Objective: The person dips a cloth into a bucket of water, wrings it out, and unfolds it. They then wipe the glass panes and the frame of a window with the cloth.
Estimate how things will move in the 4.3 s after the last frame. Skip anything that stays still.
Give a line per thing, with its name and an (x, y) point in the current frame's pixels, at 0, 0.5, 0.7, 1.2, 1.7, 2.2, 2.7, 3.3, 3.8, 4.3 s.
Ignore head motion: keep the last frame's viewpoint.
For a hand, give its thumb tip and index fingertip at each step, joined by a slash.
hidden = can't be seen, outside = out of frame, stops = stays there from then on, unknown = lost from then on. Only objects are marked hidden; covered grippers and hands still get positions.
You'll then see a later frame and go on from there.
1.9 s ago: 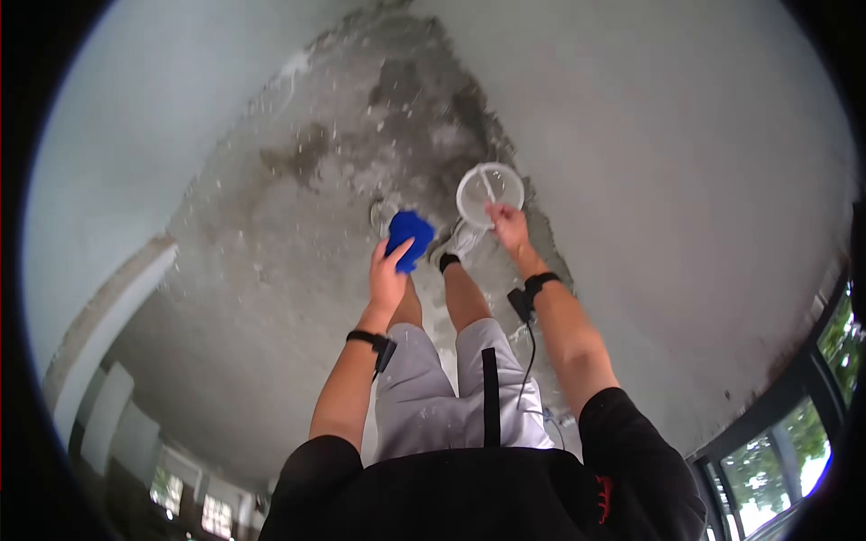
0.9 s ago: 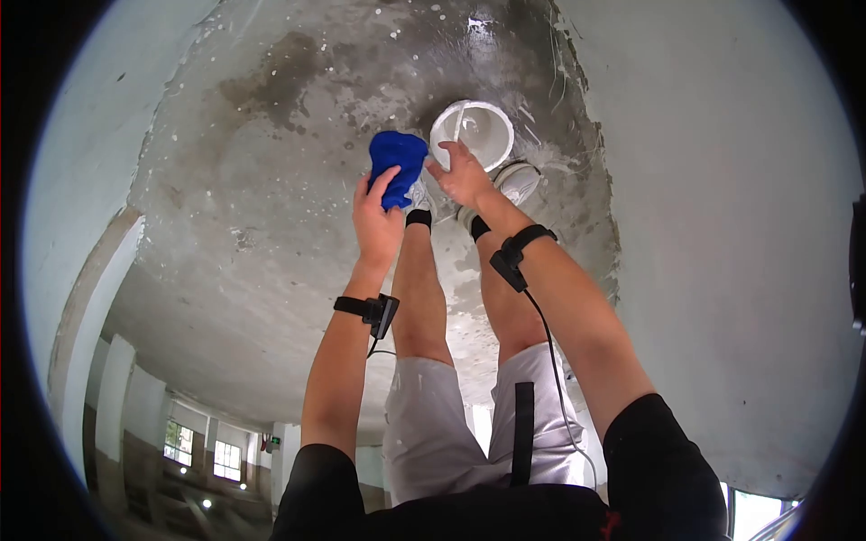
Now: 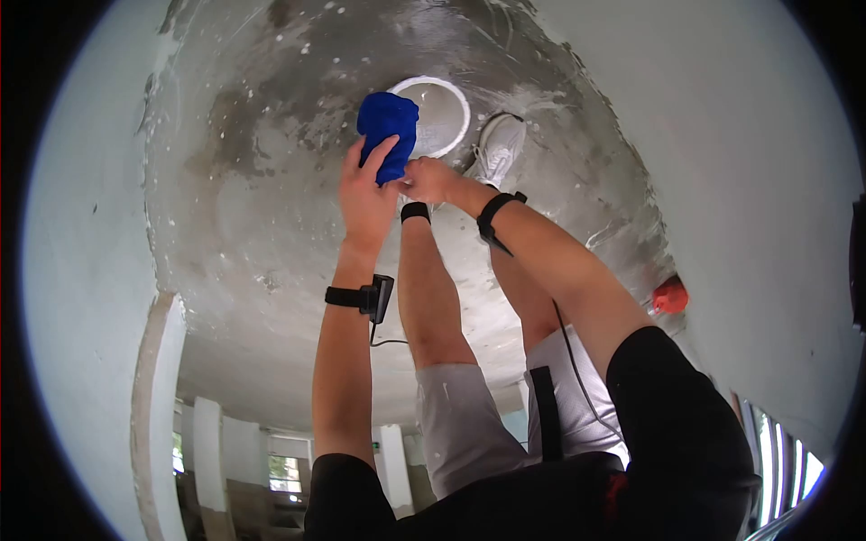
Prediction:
blue cloth: (387, 133) (439, 108) (431, 104) (425, 106) (429, 107) (436, 113) (447, 135) (419, 120) (417, 104) (423, 113)
left hand: (386, 177)/(395, 136) (433, 138)/(453, 112) (440, 138)/(446, 111) (433, 126)/(434, 112) (428, 117)/(432, 112) (440, 146)/(447, 134) (441, 163)/(436, 131) (438, 118)/(388, 103) (414, 85)/(409, 96) (420, 94)/(414, 100)
right hand: (403, 191)/(398, 174) (522, 174)/(522, 162) (505, 167)/(504, 156) (472, 155)/(470, 151) (509, 147)/(506, 148) (475, 143)/(479, 142) (460, 94)/(430, 109) (431, 94)/(418, 90) (438, 61)/(425, 75) (446, 84)/(438, 98)

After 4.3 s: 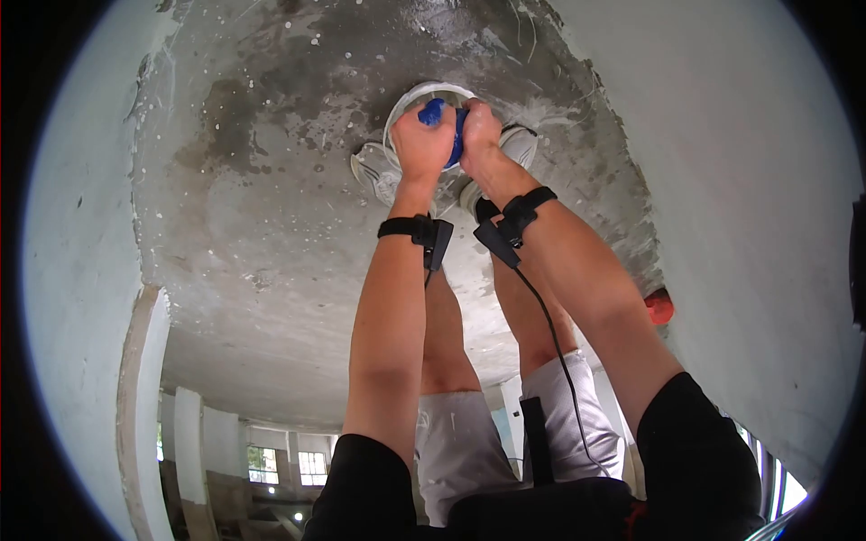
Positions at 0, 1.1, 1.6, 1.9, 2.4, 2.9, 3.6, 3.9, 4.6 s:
blue cloth: (444, 126) (452, 162) (449, 139) (473, 138) (476, 156) (466, 124) (474, 172) (465, 129) (510, 111)
left hand: (445, 107)/(436, 112) (462, 126)/(451, 128) (455, 102)/(436, 107) (473, 106)/(462, 108) (489, 118)/(479, 108) (477, 97)/(469, 87) (501, 145)/(485, 132) (468, 102)/(454, 93) (406, 128)/(372, 118)
right hand: (470, 97)/(458, 110) (454, 206)/(452, 165) (450, 166)/(466, 124) (482, 134)/(460, 140) (453, 195)/(444, 174) (440, 161)/(457, 117) (452, 201)/(440, 181) (445, 169)/(443, 137) (501, 135)/(529, 108)

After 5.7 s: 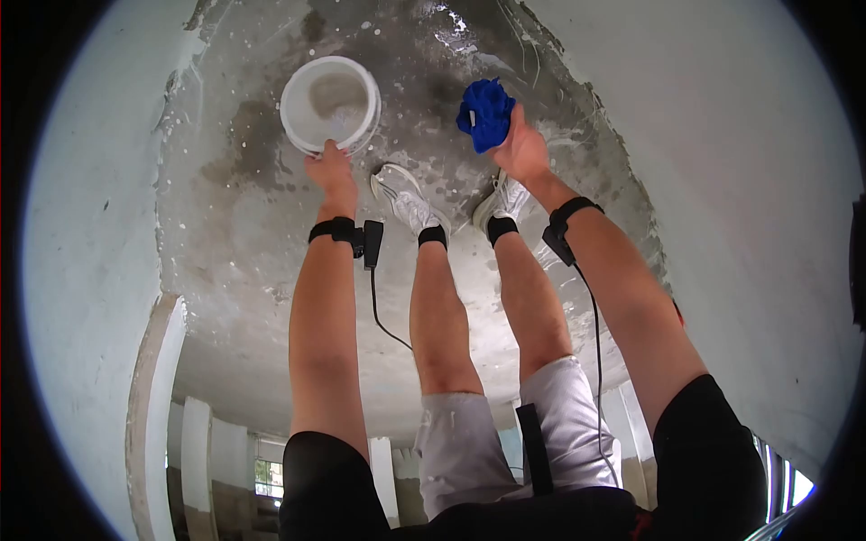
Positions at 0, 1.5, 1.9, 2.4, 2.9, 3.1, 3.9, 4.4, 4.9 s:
small white plastic bucket: (330, 107) (344, 141) stops

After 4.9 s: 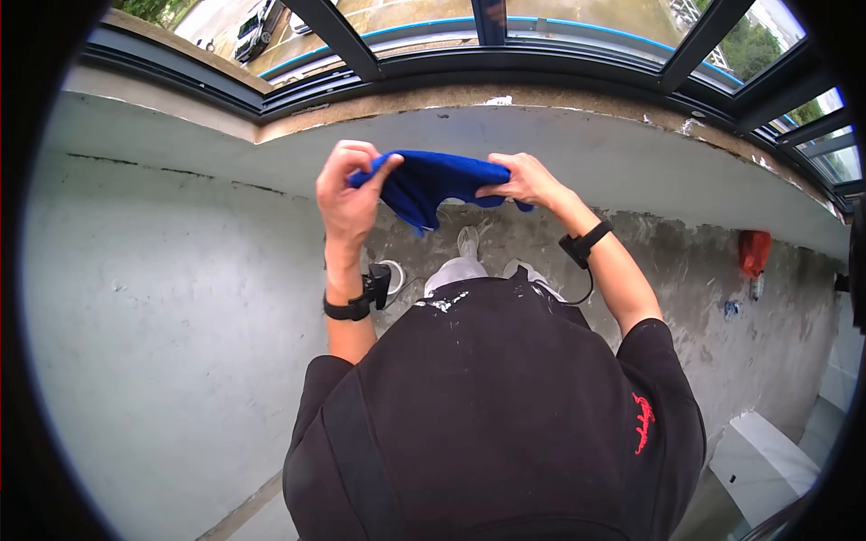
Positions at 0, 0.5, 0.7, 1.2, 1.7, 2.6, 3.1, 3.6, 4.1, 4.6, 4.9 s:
blue cloth: (430, 183) (435, 178) (442, 172) (457, 187) (418, 216) (314, 248) (377, 189) (429, 209) (417, 194) (431, 208) (433, 203)
left hand: (401, 159)/(375, 169) (350, 167)/(340, 170) (351, 171)/(348, 170) (366, 192)/(369, 183) (337, 236)/(338, 228) (229, 264)/(227, 259) (358, 190)/(347, 176) (398, 175)/(393, 163) (389, 171)/(384, 163) (407, 176)/(400, 162) (410, 184)/(391, 153)
right hand: (481, 194)/(499, 175) (532, 162)/(532, 160) (543, 140)/(540, 146) (544, 132)/(542, 148) (476, 192)/(479, 187) (377, 153)/(383, 164) (387, 182)/(378, 167) (412, 173)/(406, 152) (414, 165)/(411, 148) (422, 169)/(420, 156) (427, 168)/(425, 153)

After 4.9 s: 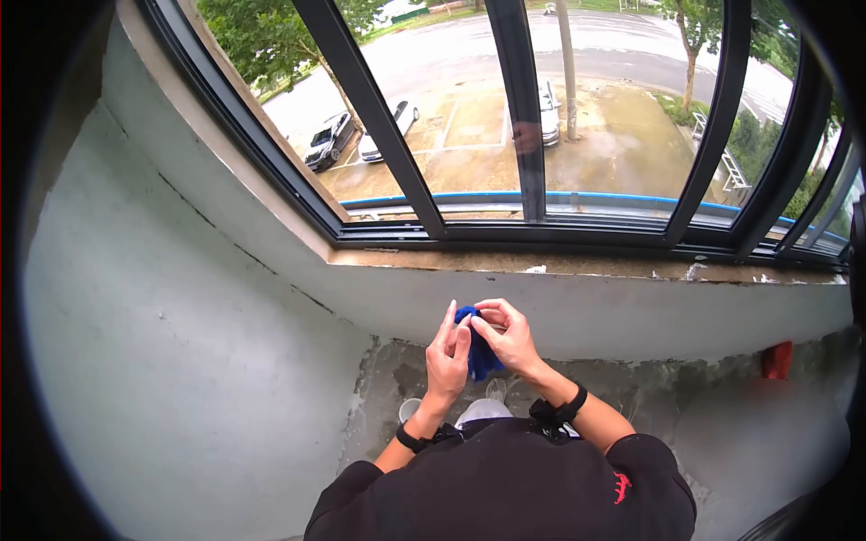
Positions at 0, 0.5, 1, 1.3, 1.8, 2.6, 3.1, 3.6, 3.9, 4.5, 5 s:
blue cloth: (478, 345) (488, 338) (486, 361) (472, 350) (482, 333) (463, 374) (489, 354) (533, 333) (549, 326) (541, 317) (548, 298)
left hand: (464, 329)/(452, 304) (468, 327)/(463, 311) (471, 350)/(463, 340) (465, 361)/(463, 348) (440, 342)/(437, 336) (480, 341)/(476, 330) (483, 338)/(478, 328) (510, 356)/(508, 344) (491, 339)/(488, 332) (483, 313)/(482, 310) (469, 281)/(486, 270)
right hand: (476, 319)/(476, 308) (491, 313)/(488, 311) (477, 328)/(474, 326) (476, 329)/(473, 326) (519, 292)/(514, 288) (479, 354)/(470, 323) (479, 344)/(481, 335) (540, 312)/(535, 307) (584, 301)/(591, 297) (601, 316)/(597, 311) (593, 302)/(601, 294)

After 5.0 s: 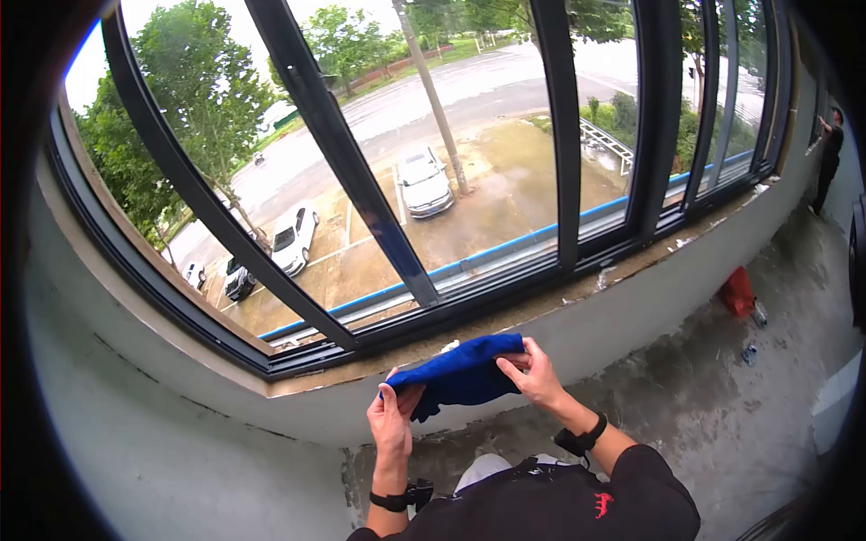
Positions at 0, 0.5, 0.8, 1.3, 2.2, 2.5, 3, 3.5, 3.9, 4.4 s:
blue cloth: (457, 375) (407, 335) (330, 230) (348, 229) (347, 234) (389, 288) (303, 219) (394, 313) (303, 225) (385, 307)
left hand: (379, 387)/(394, 370) (333, 366)/(338, 342) (309, 264)/(259, 251) (343, 239)/(328, 248) (358, 247)/(332, 231) (395, 293)/(380, 286) (315, 222)/(289, 207) (394, 314)/(383, 309) (317, 227)/(291, 211) (392, 308)/(378, 301)
right hand: (502, 360)/(509, 349) (470, 330)/(475, 308) (395, 217)/(406, 175) (375, 212)/(389, 212) (362, 235)/(361, 199) (404, 288)/(404, 262) (323, 218)/(317, 184) (416, 322)/(412, 294) (328, 233)/(322, 200) (403, 315)/(402, 289)

